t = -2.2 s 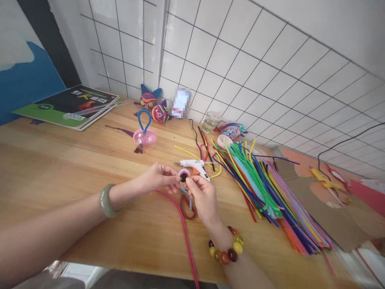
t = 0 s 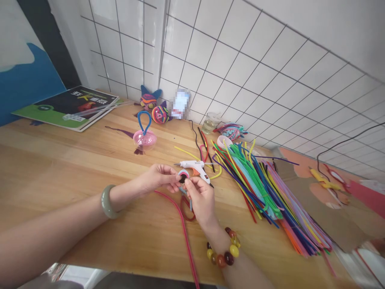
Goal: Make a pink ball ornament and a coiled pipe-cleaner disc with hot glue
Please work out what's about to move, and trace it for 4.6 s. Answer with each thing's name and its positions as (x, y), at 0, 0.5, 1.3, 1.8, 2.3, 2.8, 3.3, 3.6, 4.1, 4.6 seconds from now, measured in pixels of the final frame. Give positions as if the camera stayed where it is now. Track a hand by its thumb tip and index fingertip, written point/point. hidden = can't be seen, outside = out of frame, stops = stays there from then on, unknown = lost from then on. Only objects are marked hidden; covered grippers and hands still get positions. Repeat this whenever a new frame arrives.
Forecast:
coiled pipe-cleaner disc: (183, 177) (181, 175) (182, 176) (185, 175) (177, 171) (164, 150) (165, 153) (166, 156) stops
white hot glue gun: (197, 166) (197, 166) (197, 166) (197, 166) (197, 166) (196, 166) (210, 160) (206, 164) (203, 167) (202, 168)
bent dark purple pipe cleaner: hidden hidden hidden hidden hidden hidden (238, 214) (237, 227) (236, 230) (236, 230)
left hand: (183, 178)/(182, 182) (180, 175)/(180, 180) (180, 176)/(180, 181) (182, 178)/(183, 180) (179, 172)/(179, 175) (166, 151)/(167, 152) (166, 153)/(169, 153) (167, 155)/(170, 156) stops
right hand: (187, 180)/(184, 184) (185, 181)/(181, 181) (192, 177)/(187, 184) (184, 180)/(182, 180) (200, 173)/(197, 172) (200, 171)/(200, 178) (211, 168)/(208, 165) (206, 174)/(203, 174) (204, 177)/(200, 178) (204, 178)/(202, 188)

